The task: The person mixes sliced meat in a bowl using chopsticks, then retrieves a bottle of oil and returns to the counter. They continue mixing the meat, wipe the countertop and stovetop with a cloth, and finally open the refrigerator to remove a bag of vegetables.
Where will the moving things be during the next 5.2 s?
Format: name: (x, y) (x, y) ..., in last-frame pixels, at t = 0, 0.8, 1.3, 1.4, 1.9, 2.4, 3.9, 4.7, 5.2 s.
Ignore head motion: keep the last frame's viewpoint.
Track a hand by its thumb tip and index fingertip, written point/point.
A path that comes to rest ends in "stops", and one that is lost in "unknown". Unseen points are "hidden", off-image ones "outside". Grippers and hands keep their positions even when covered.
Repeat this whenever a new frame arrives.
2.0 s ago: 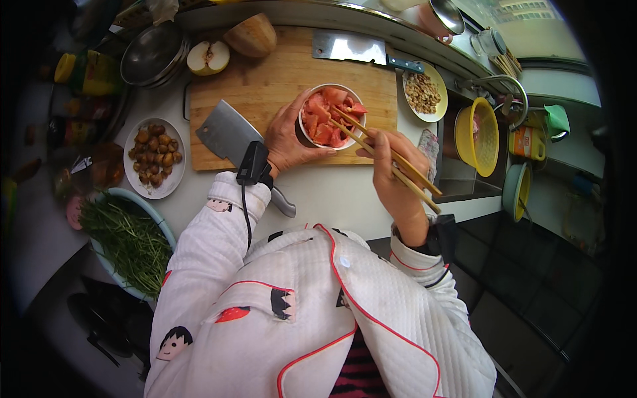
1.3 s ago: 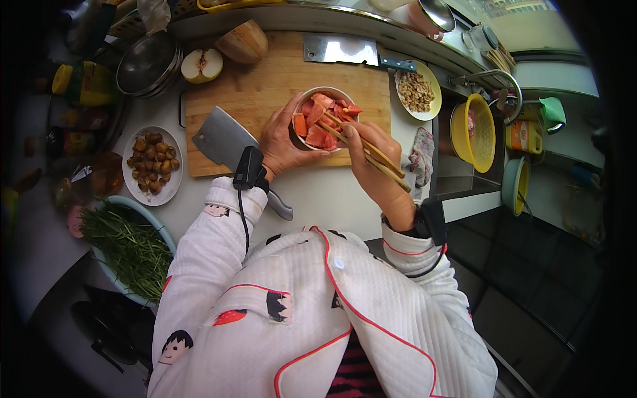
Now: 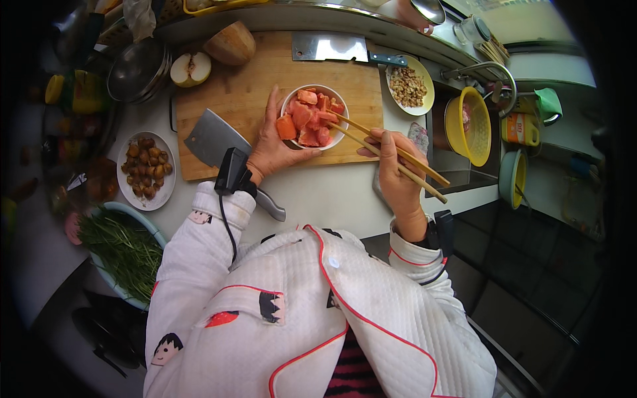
pair of wooden chopsticks: (388, 155) (373, 161) (354, 157) (363, 168) (367, 150) (365, 163) (390, 150) (367, 158) (377, 157)
left hand: (319, 152)/(283, 85) (309, 163)/(269, 91) (313, 151)/(279, 88) (314, 151)/(281, 89) (316, 150)/(281, 89) (316, 151)/(281, 90) (315, 150)/(287, 91) stops
right hand: (385, 136)/(373, 132) (366, 146)/(355, 141) (347, 141)/(340, 137) (349, 147)/(343, 145) (357, 134)/(350, 130) (361, 147)/(351, 145) (382, 132)/(373, 127) (359, 145)/(357, 137) (372, 140)/(364, 134)

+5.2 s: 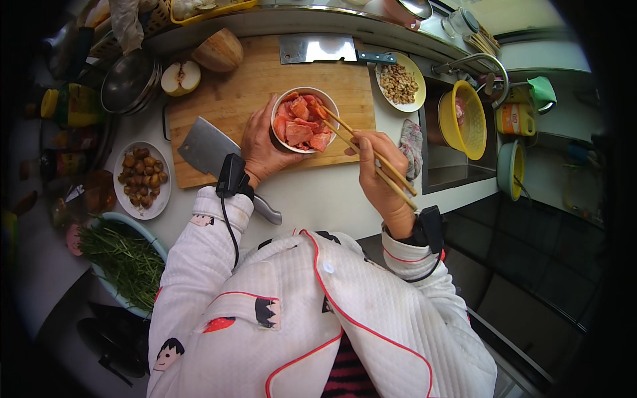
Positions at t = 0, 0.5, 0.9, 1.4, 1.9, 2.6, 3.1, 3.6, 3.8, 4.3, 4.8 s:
pair of wooden chopsticks: (368, 155) (366, 150) (350, 134) (363, 147) (364, 155) (368, 134) (361, 84) (376, 116) (388, 129) (378, 123) (377, 136)
right hand: (362, 139)/(355, 133) (357, 133)/(349, 128) (340, 116)/(333, 113) (362, 129)/(348, 123) (350, 138)/(341, 134) (362, 115)/(351, 116) (344, 71)/(334, 77) (367, 99)/(355, 105) (388, 114)/(373, 114) (362, 109)/(351, 110) (375, 120)/(361, 119)

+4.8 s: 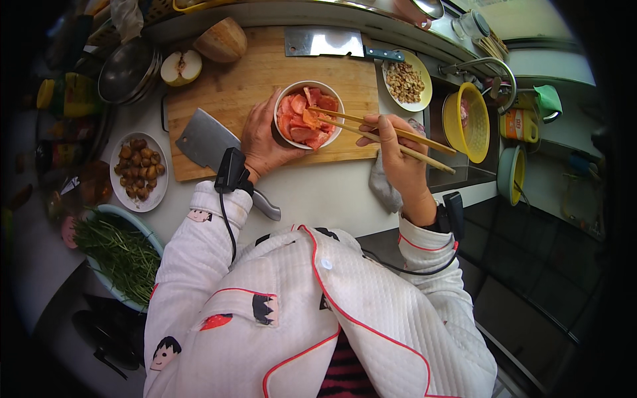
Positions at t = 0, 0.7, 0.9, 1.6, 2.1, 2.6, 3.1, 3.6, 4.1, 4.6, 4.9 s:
pair of wooden chopsticks: (382, 136) (363, 150) (356, 163) (366, 161) (363, 162) (339, 174) (370, 170) (350, 150) (347, 156) (394, 141) (392, 151)
right hand: (382, 120)/(367, 117) (348, 130)/(341, 127) (342, 142)/(338, 137) (366, 145)/(356, 139) (364, 143)/(349, 135) (326, 162)/(325, 151) (365, 151)/(357, 148) (347, 132)/(338, 128) (337, 140)/(331, 135) (399, 124)/(386, 119) (389, 135)/(376, 131)

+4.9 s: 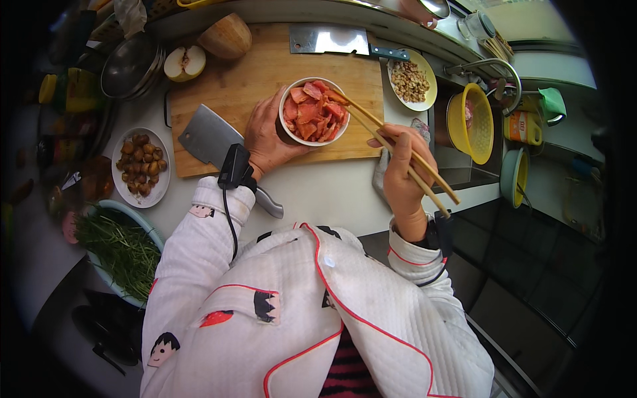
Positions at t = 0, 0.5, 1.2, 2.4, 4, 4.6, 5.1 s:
white bowl of pink-red slices: (314, 112) (314, 112) (314, 112) (315, 112) (309, 81) stops
pair of wooden chopsticks: (396, 150) (341, 154) (394, 156) (384, 146) (395, 76) stops
plain grey cloth: (381, 177) (381, 177) (381, 177) (381, 177) (376, 208) (389, 250) (420, 213)
left hand: (312, 144)/(286, 87) (314, 143)/(287, 86) (313, 144)/(287, 88) (311, 144)/(286, 89) (355, 229)/(366, 206) (356, 196)/(355, 205) (379, 215)/(391, 192)
right hand: (394, 134)/(380, 129) (327, 138)/(323, 132) (388, 138)/(380, 137) (351, 138)/(359, 121) (365, 185)/(360, 170) (364, 225)/(361, 211) (408, 233)/(416, 219)

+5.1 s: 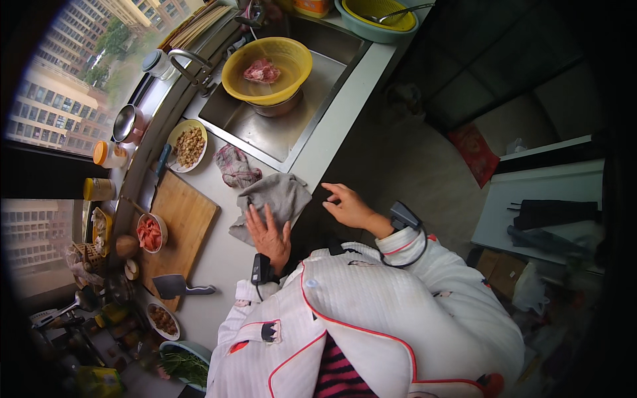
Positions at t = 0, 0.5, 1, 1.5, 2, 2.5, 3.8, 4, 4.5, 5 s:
plain grey cloth: (271, 204) (306, 159) (343, 104) (354, 72) (364, 59) (415, 139) (520, 289) (520, 298) (473, 366) outside
left hand: (286, 224)/(266, 205) (321, 184)/(323, 165) (349, 129)/(351, 113) (345, 89)/(350, 76) (358, 71)/(359, 59) (414, 126)/(408, 123) (504, 267)/(494, 273) (488, 287)/(483, 295) (478, 337)/(470, 339) (462, 335)/(458, 331)
right hand: (325, 206)/(322, 187) (387, 220)/(390, 213) (410, 212)/(409, 208) (429, 210)/(428, 213) (420, 216)/(415, 220) (439, 211)/(434, 215) (499, 280)/(495, 277) (503, 283)/(506, 293) (456, 362)/(456, 350) (407, 388)/(408, 385)

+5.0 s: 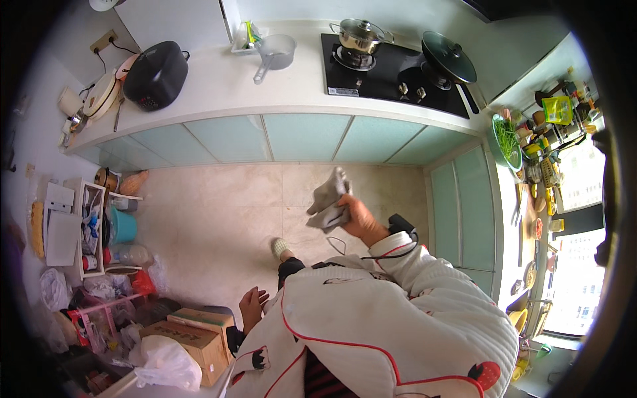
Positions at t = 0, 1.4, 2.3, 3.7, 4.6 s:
plain grey cloth: (330, 201) (317, 61) (304, 52) (347, 83) (332, 96)
clear plastic water scoop: (277, 53) (277, 53) (243, 55) (259, 68) (292, 47)
left hand: (255, 289)/(258, 286) (258, 103)/(248, 101) (232, 78)/(241, 83) (240, 75)/(243, 85) (279, 54)/(284, 62)
right hand: (337, 201)/(323, 200) (295, 76)/(298, 63) (287, 63)/(290, 50) (329, 103)/(339, 89) (323, 116)/(321, 98)

